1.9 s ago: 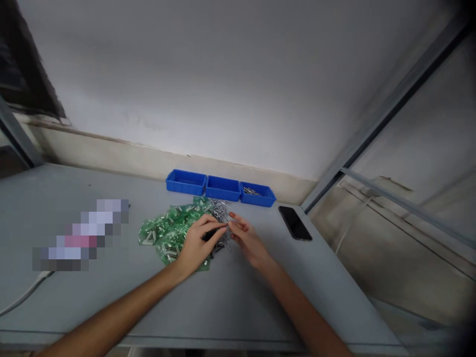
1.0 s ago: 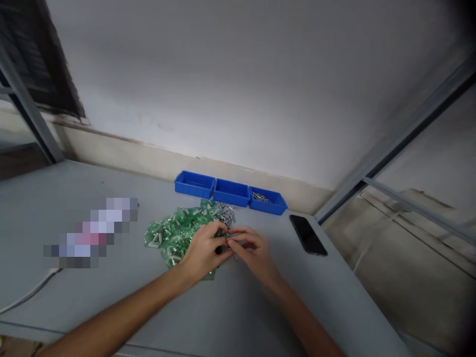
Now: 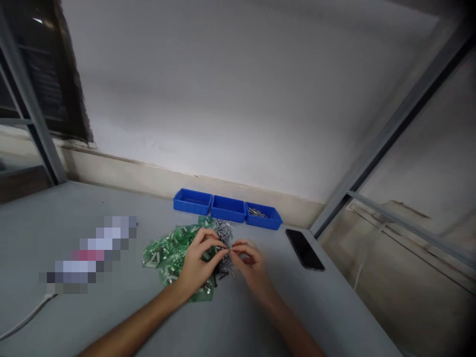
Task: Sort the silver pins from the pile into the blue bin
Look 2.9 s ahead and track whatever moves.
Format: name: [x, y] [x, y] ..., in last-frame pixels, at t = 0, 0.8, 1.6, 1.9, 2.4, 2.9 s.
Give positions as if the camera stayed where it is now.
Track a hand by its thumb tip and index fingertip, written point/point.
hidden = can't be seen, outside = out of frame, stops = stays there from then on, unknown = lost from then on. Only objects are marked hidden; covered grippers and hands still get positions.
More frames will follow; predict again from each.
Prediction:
silver pin: [229, 250] [229, 252] [229, 255] [227, 256] [234, 249] [253, 213]
left hand: [224, 247]/[225, 248] [230, 253]/[228, 252] [233, 264]/[230, 259] [228, 252]/[227, 254] [233, 263]/[230, 255] [230, 265]/[230, 264]
right hand: [230, 253]/[228, 255] [224, 265]/[221, 265] [234, 253]/[231, 254] [225, 263]/[225, 265] [240, 247]/[236, 248] [258, 216]/[258, 210]

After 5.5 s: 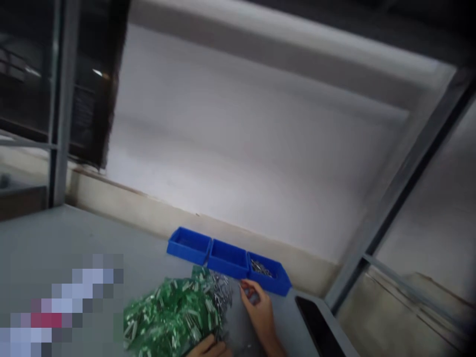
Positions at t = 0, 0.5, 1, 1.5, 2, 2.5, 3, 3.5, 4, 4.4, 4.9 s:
silver pin: hidden hidden [223, 337] [226, 336] [232, 337] [232, 330] [263, 272] hidden hidden hidden hidden
silver pin: hidden hidden hidden hidden hidden hidden hidden hidden [231, 346] [236, 320] [232, 339]
right hand: [242, 289]/[241, 284] [247, 311]/[245, 300] [231, 340]/[228, 318] [228, 346]/[224, 346] [235, 333]/[230, 338] [239, 326]/[232, 323] [270, 274]/[267, 268] outside/[226, 338] [230, 346]/[230, 347] [240, 331]/[237, 324] [237, 340]/[236, 330]

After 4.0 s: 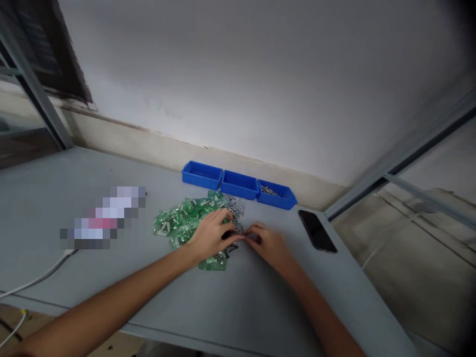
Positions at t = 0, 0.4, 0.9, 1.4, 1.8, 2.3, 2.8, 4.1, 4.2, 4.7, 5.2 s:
silver pin: [245, 236] [249, 222] [246, 231] [245, 228] [240, 228] [246, 223] [275, 195] hidden hidden hidden hidden
left hand: [242, 236]/[234, 233] [244, 237]/[236, 239] [245, 244]/[242, 238] [244, 235]/[243, 234] [239, 224]/[239, 224] [240, 227]/[238, 220] [228, 218]/[232, 218] [230, 220]/[227, 223] [232, 224]/[229, 227] [241, 246]/[240, 247] [239, 236]/[235, 239]
right hand: [244, 236]/[244, 237] [252, 228]/[249, 224] [250, 231]/[249, 226] [250, 230]/[247, 229] [238, 236]/[234, 237] [255, 223]/[251, 222] [284, 198]/[284, 192] [251, 212]/[245, 207] [251, 218]/[246, 212] [251, 219]/[248, 214] [251, 218]/[250, 218]

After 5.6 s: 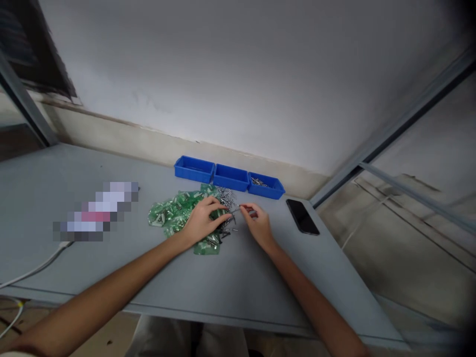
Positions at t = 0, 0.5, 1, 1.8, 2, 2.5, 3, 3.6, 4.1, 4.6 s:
silver pin: [236, 210] [228, 215] [233, 215] [261, 183] hidden hidden hidden hidden hidden hidden
silver pin: hidden hidden hidden hidden hidden [231, 200] [228, 210] stops
left hand: [230, 215]/[228, 209] [228, 211]/[227, 211] [232, 216]/[228, 216] [226, 213]/[220, 212] [223, 209]/[221, 209] [223, 212]/[219, 204] [225, 211]/[224, 208] [223, 211]/[221, 210] [230, 221]/[228, 219] [224, 206]/[224, 206]
right hand: [242, 207]/[240, 206] [229, 217]/[226, 214] [234, 212]/[232, 214] [265, 181]/[265, 176] [245, 196]/[243, 194] [234, 199]/[234, 200] [230, 212]/[230, 210] [221, 220]/[221, 221] [230, 212]/[226, 212] [227, 214]/[226, 216]

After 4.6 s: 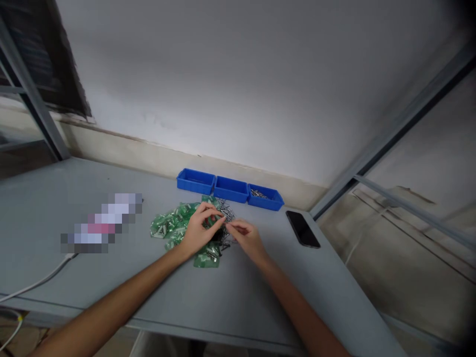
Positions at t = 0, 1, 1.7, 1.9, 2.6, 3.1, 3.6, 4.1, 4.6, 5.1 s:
silver pin: [225, 222] [227, 222] [237, 211] [253, 205] hidden hidden hidden hidden hidden hidden
left hand: [223, 218]/[224, 218] [227, 220]/[226, 220] [227, 222]/[226, 215] [226, 221]/[224, 216] [222, 217]/[221, 216] [225, 221]/[226, 220] [230, 227]/[230, 230] [231, 228]/[231, 220] [233, 231]/[233, 228] [233, 227]/[231, 224]
right hand: [227, 225]/[225, 228] [229, 227]/[225, 228] [246, 213]/[243, 211] [259, 205]/[257, 205] [238, 222]/[238, 215] [240, 226]/[238, 225] [240, 224]/[241, 223] [241, 224]/[246, 228] [233, 225]/[233, 227] [232, 223]/[227, 222]

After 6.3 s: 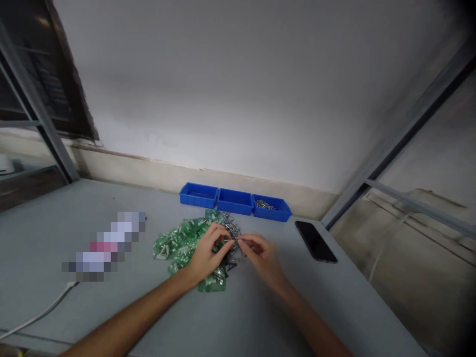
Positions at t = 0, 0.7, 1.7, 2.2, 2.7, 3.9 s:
silver pin: [234, 240] [230, 246] [234, 252] [233, 246] [238, 240] hidden
left hand: [231, 241]/[231, 240] [230, 248]/[230, 243] [237, 255]/[235, 251] [232, 247]/[230, 244] [234, 244]/[235, 241] [228, 240]/[227, 240]
right hand: [240, 241]/[237, 241] [231, 251]/[228, 255] [230, 254]/[225, 254] [232, 253]/[228, 253] [244, 238]/[240, 237] [256, 215]/[255, 211]

